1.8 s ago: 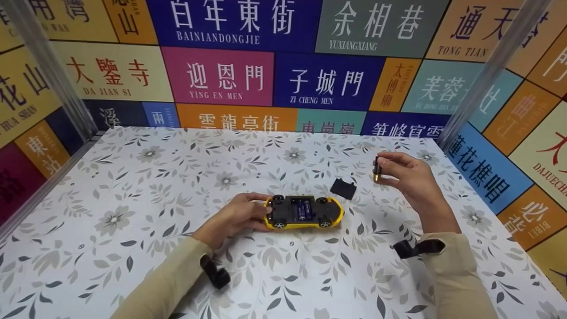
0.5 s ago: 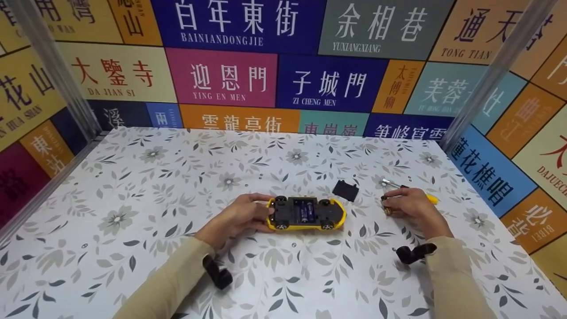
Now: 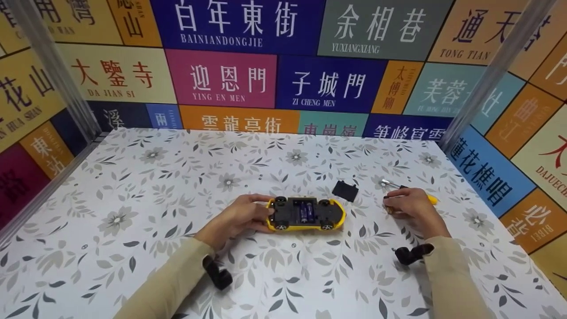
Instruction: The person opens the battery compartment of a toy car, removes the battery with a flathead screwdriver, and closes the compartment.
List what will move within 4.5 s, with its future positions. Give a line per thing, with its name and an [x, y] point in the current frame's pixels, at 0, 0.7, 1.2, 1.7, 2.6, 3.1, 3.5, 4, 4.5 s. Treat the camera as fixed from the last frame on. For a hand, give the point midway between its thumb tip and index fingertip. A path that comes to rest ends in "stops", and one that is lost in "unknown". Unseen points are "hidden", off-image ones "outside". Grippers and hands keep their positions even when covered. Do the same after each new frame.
right hand: [390, 195] [376, 175] [342, 181] [321, 195] [308, 207] [307, 206] [307, 208] [307, 217] [305, 218]

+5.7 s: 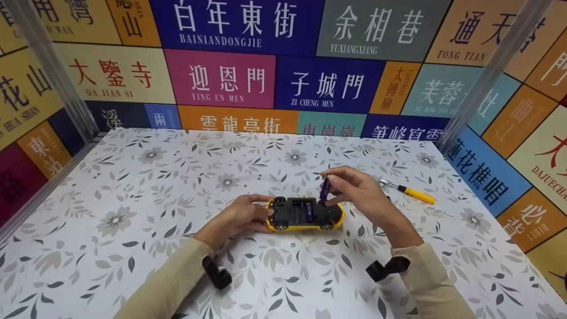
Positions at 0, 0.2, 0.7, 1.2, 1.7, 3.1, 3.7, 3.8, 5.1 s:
purple battery: [324, 189] [339, 179] [386, 167] [409, 171] [406, 182] [397, 204] stops
right hand: [331, 173] [343, 163] [390, 150] [412, 158] [409, 171] [398, 193] [395, 181] [390, 176] [343, 182]

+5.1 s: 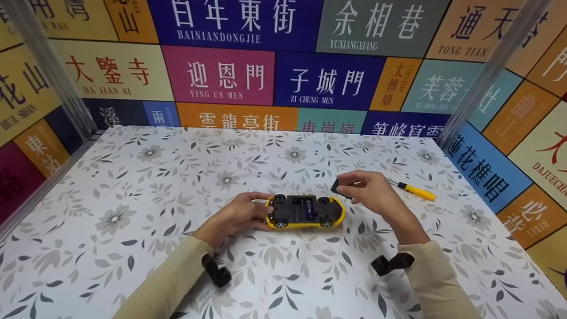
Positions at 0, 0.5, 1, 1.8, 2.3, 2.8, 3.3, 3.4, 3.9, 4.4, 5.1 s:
purple battery: [309, 209] [309, 209] [309, 209] [308, 209] [308, 210] [308, 211] [308, 212] [305, 215] [302, 213] [299, 211] [322, 177]
right hand: [343, 179] [329, 189] [318, 198] [313, 202] [313, 202] [312, 215] [314, 214] [314, 214] [311, 212] [309, 211] [333, 178]

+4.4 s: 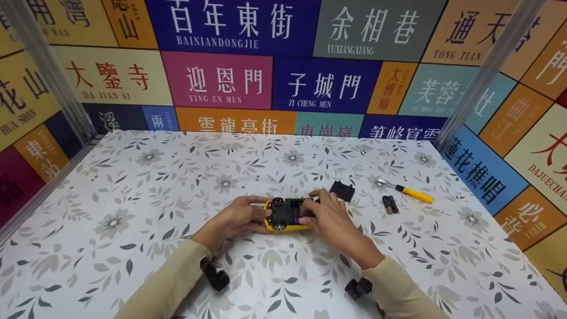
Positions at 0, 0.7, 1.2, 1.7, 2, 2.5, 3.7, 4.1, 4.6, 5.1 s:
purple battery: [297, 214] [319, 179] [331, 175] [334, 172] [337, 174] [347, 169] [397, 169] [399, 182] [400, 198] [399, 203]
right hand: [307, 214] [331, 180] [338, 165] [341, 161] [342, 163] [352, 160] [402, 157] [404, 171] [403, 186] [404, 192]

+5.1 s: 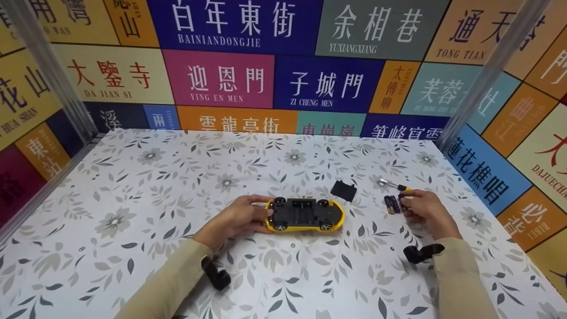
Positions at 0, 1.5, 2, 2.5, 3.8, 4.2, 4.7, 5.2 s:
yellow toy car: [305, 214] [298, 188] [295, 171] [303, 173] [296, 194] [297, 194] [294, 195] [288, 193]
left hand: [279, 202] [270, 184] [269, 176] [277, 184] [288, 183] [285, 186] [281, 185] [276, 185]
right hand: [406, 192] [373, 160] [349, 163] [332, 171] [319, 177] [319, 178] [318, 182] [339, 169]

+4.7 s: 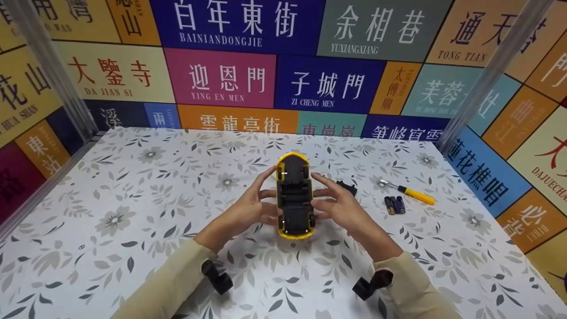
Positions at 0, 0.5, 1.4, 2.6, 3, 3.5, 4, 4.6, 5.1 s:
black battery cover: [347, 189] [347, 189] [347, 189] [343, 191] [342, 192] [342, 192] [333, 178] [323, 172] [313, 172]
left hand: [282, 185] [277, 185] [281, 193] stops
right hand: [319, 182] [340, 170] [358, 161] [355, 183] [354, 185] [356, 182] [350, 167] [340, 161] [330, 160]

